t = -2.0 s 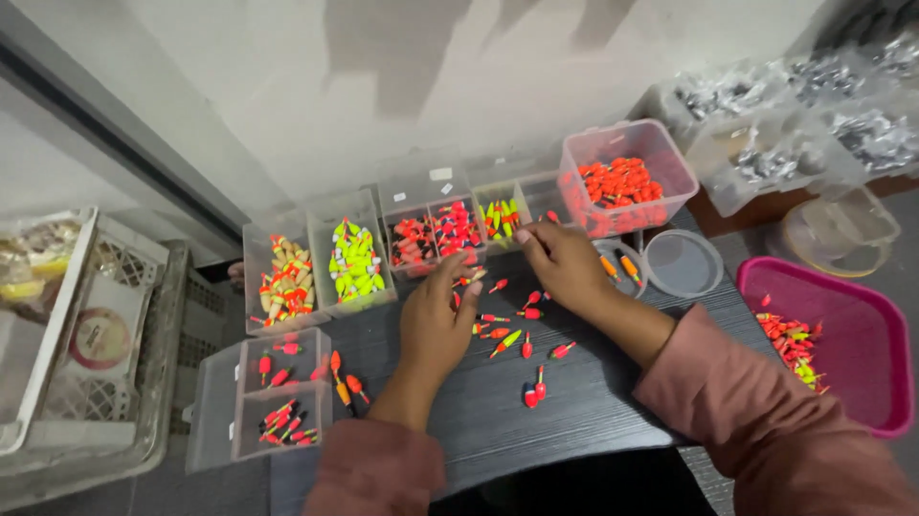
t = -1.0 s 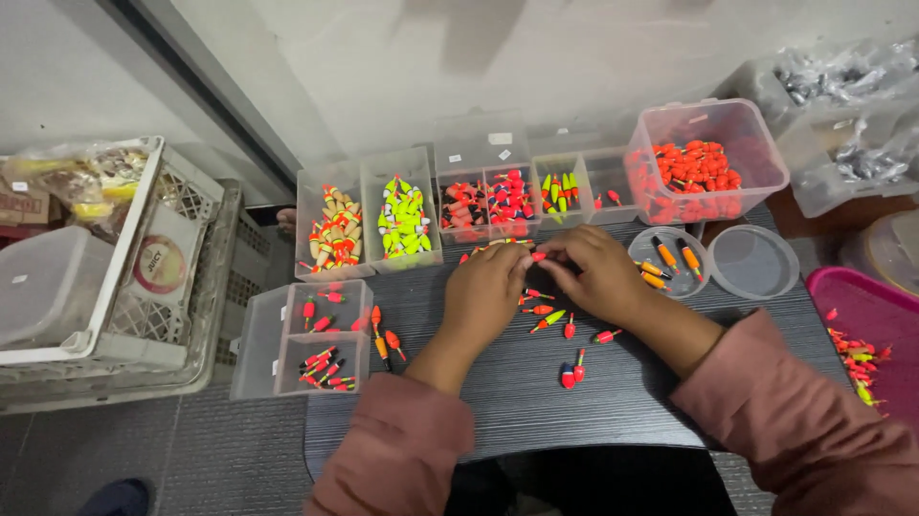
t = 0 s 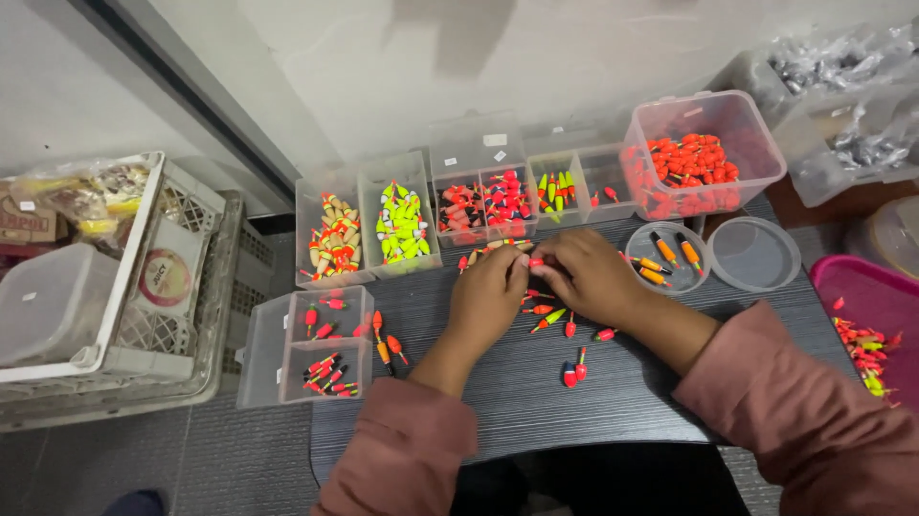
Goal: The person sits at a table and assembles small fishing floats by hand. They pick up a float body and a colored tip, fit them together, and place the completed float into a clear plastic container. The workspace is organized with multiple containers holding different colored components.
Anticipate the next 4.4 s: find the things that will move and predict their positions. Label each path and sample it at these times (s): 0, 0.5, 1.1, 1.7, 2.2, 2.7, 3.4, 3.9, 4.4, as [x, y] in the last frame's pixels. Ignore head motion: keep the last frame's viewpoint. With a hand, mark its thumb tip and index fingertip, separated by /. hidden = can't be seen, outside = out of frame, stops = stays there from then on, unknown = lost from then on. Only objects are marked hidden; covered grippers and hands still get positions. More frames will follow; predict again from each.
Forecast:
small red float: [536, 262] [535, 264] [537, 265] [540, 266] [538, 265] [536, 263] [599, 191] hidden hidden
red and navy float: hidden hidden hidden hidden hidden hidden [581, 277] [582, 275] [548, 265]
left hand: [525, 260]/[524, 266] [526, 258]/[526, 268] [526, 259]/[529, 271] [527, 261]/[530, 274] [526, 259]/[529, 271] [522, 256]/[527, 271] [527, 262]/[521, 243] [524, 262]/[524, 245] [532, 266]/[528, 262]
right hand: [535, 270]/[535, 256] [536, 272]/[532, 254] [537, 273]/[534, 257] [537, 273]/[535, 255] [536, 273]/[534, 255] [537, 273]/[535, 255] [593, 199]/[607, 187] [586, 286]/[584, 274] [546, 275]/[546, 256]

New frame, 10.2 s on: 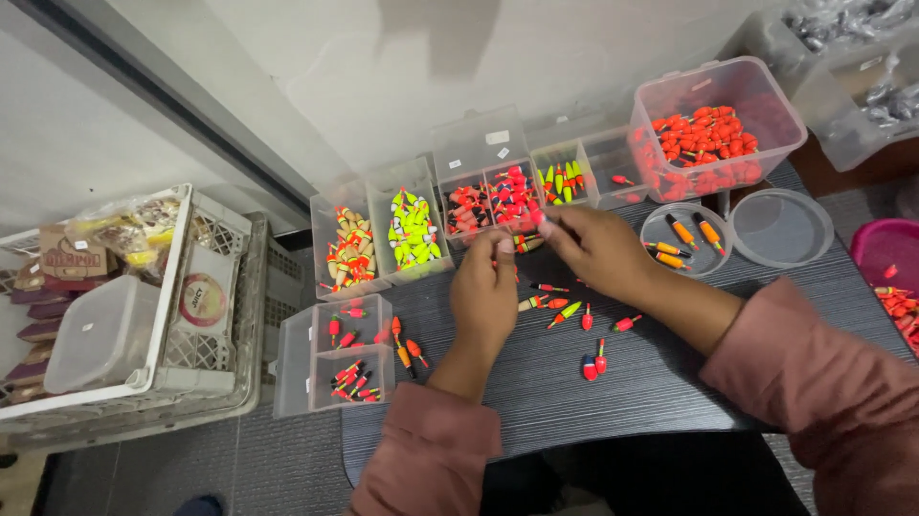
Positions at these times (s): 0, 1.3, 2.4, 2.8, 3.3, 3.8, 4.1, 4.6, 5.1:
left hand: [506, 243]/[508, 237] [533, 256]/[530, 261] [525, 245]/[529, 266] stops
right hand: [540, 230]/[535, 217] [550, 275]/[551, 263] [534, 257]/[535, 254] [536, 263]/[536, 249] [535, 264]/[537, 250] [538, 256]/[539, 252] [536, 264]/[541, 248] stops

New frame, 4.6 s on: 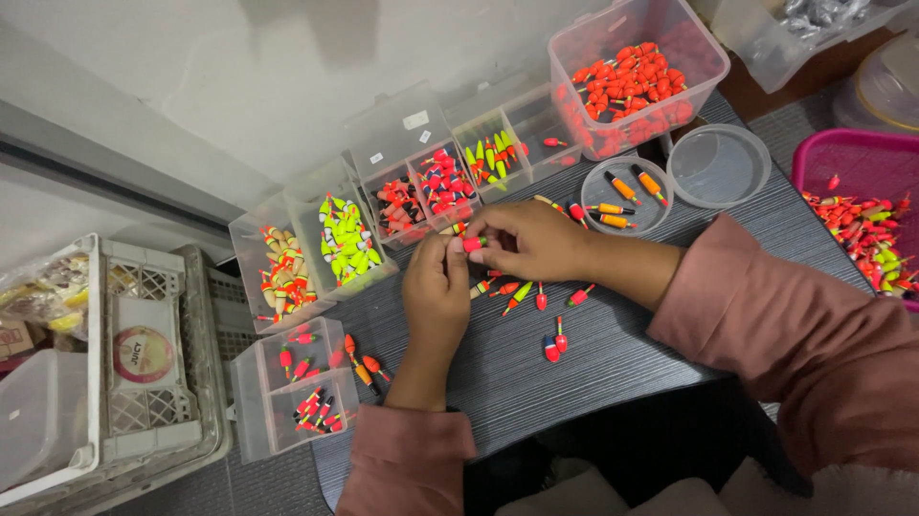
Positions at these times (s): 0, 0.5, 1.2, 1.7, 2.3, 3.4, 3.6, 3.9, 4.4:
pink-red float with green band: [472, 244] [471, 244] [472, 273] hidden hidden hidden hidden hidden hidden
beige float with striped band: [481, 288] [481, 288] [481, 288] [481, 288] [477, 284] [476, 262] stops
left hand: [452, 239]/[464, 257] [453, 241]/[464, 255] [463, 263]/[454, 269] [248, 353]/[230, 353] [469, 316]/[453, 286] [476, 268]/[477, 263] [475, 271]/[473, 265] [476, 272]/[467, 262] [472, 268]/[478, 266]
right hand: [473, 260]/[472, 240] [472, 255]/[467, 238] [471, 236]/[486, 258] [474, 236]/[473, 254] [477, 293]/[477, 277] [475, 245]/[498, 255] stops

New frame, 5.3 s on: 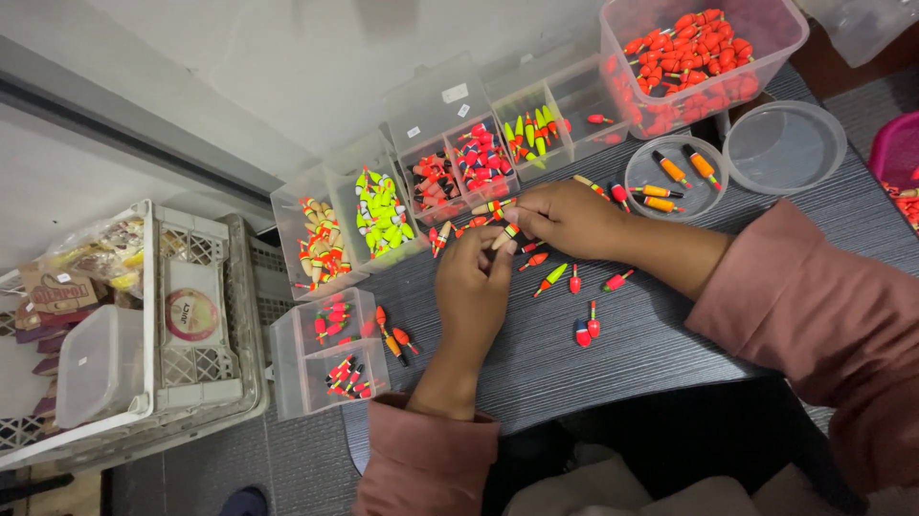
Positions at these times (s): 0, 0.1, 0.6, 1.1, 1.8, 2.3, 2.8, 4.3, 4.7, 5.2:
beige float with striped band: [504, 236] [508, 232] [505, 237] [508, 235] [509, 237] [509, 237] [308, 272] hidden hidden hidden
orange-red float: [462, 297] [462, 297] [462, 297] [462, 297] [462, 297] [462, 297] [462, 297] [514, 250] stops
left hand: [508, 245]/[500, 232] [502, 236]/[500, 227] [508, 245]/[501, 234] [507, 240]/[510, 240] [511, 245]/[506, 241] [502, 240]/[506, 238] [312, 254]/[283, 253] [516, 258]/[512, 254] [520, 259]/[510, 257] [516, 251]/[512, 246]
right hand: [509, 214]/[528, 235] [508, 212]/[529, 233] [510, 214]/[528, 234] [509, 216]/[527, 235] [510, 216]/[529, 235] [509, 213]/[528, 235] [508, 206]/[527, 233] [516, 239]/[525, 237] stops

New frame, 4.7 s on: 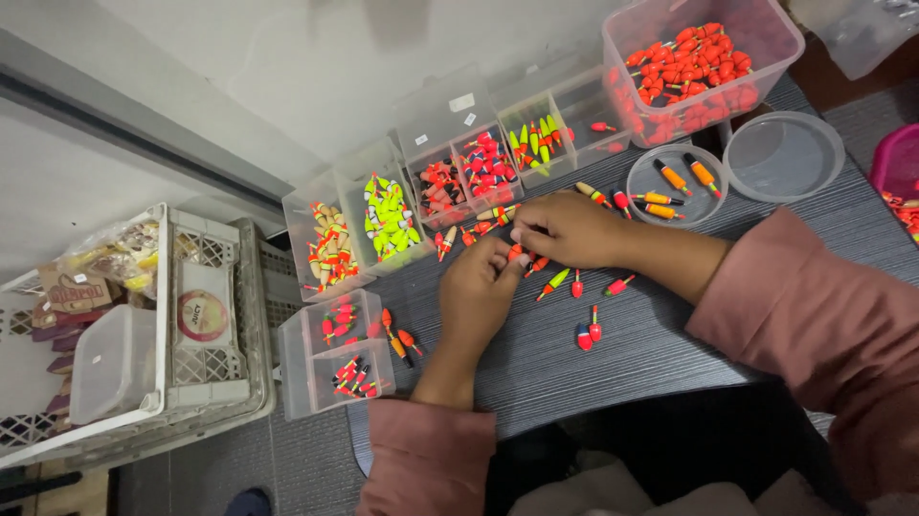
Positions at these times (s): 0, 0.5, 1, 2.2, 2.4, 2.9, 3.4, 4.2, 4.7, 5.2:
orange-red float: [515, 252] [514, 248] [509, 253] [511, 246] [510, 245] [512, 239] [510, 242] [616, 56] [609, 72] [598, 96]
left hand: [522, 261]/[513, 260] [519, 254]/[514, 249] [517, 260]/[504, 248] [519, 250]/[505, 246] [517, 247]/[504, 245] [508, 237]/[512, 248] [521, 246]/[501, 241] [499, 239]/[490, 221] [462, 239]/[460, 219] [450, 268]/[421, 248]
right hand: [518, 239]/[528, 242] [516, 236]/[527, 241] [518, 240]/[529, 244] [515, 231]/[526, 240] [514, 230]/[526, 239] [515, 225]/[528, 239] [517, 227]/[530, 243] [653, 47]/[665, 82] [668, 6]/[680, 16] [615, 100]/[616, 98]

